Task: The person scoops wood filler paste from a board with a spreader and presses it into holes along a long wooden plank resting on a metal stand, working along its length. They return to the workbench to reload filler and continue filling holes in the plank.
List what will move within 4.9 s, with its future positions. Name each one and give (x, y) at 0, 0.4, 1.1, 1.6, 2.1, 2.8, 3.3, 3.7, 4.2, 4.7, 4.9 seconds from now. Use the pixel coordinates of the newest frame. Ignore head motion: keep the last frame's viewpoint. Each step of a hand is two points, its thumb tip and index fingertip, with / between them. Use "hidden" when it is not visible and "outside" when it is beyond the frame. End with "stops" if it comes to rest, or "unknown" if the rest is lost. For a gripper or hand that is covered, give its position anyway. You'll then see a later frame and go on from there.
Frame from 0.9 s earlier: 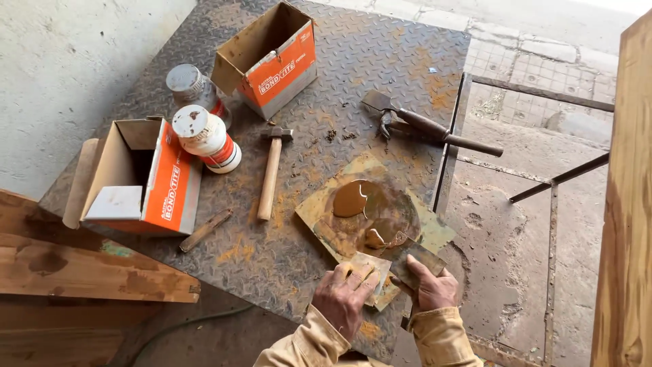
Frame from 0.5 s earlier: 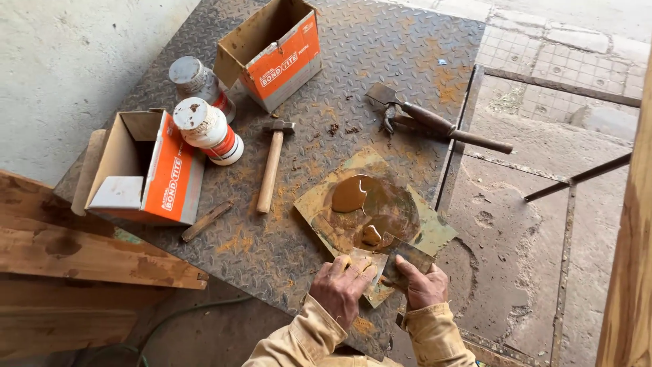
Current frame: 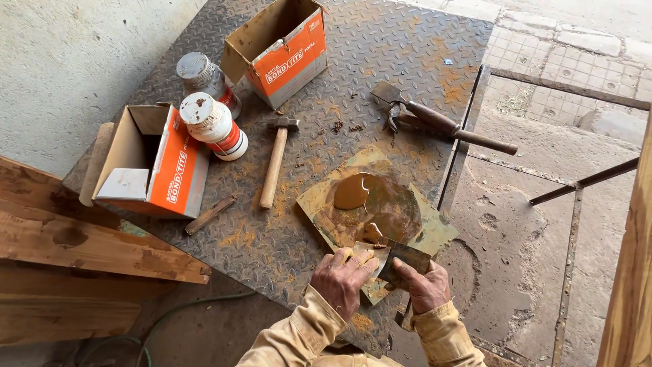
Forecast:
light stained metal spreader blade: (369, 257) (368, 253) (367, 255) (366, 260) (354, 267) (345, 253) (342, 253) (343, 260) (333, 259) (342, 257) (346, 256)
dark metal spreader blade: (403, 265) (396, 273) (409, 276) (405, 276) (422, 256) (377, 273) (375, 270) (376, 260) (383, 252) stops
left hand: (355, 274)/(372, 258) (358, 258)/(369, 245) (353, 270)/(367, 257) (354, 276)/(368, 263) (356, 270)/(360, 260) (343, 254)/(343, 261) (342, 254)/(346, 252) (344, 260)/(350, 261) (325, 265)/(332, 258) (321, 266)/(340, 251) (325, 266)/(342, 253)
right hand: (400, 262)/(397, 258) (399, 272)/(394, 267) (417, 281)/(407, 264) (416, 285)/(398, 265) (414, 264)/(407, 250) (387, 293)/(371, 261) (390, 297)/(370, 261) (391, 284)/(370, 253) (395, 269)/(378, 247) (387, 271)/(375, 253) (387, 271)/(375, 252)

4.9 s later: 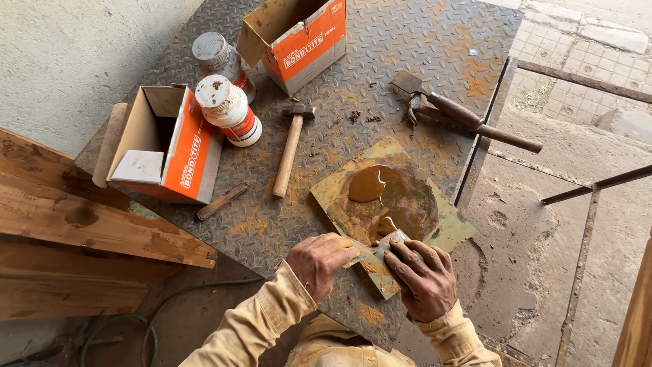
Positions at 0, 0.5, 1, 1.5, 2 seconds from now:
light stained metal spreader blade: (357, 252) (366, 253) (370, 256) (364, 251) (368, 262)
dark metal spreader blade: (392, 248) (395, 252) (383, 271) (406, 280) (397, 274)
left hand: (335, 260)/(353, 249) (346, 257)/(363, 249) (359, 257)/(373, 253) (355, 260)/(365, 250) (360, 267)/(370, 257)
right hand: (398, 270)/(387, 250) (399, 277)/(389, 258) (394, 293)/(384, 271) (408, 284)/(400, 266) (404, 283)/(394, 263)

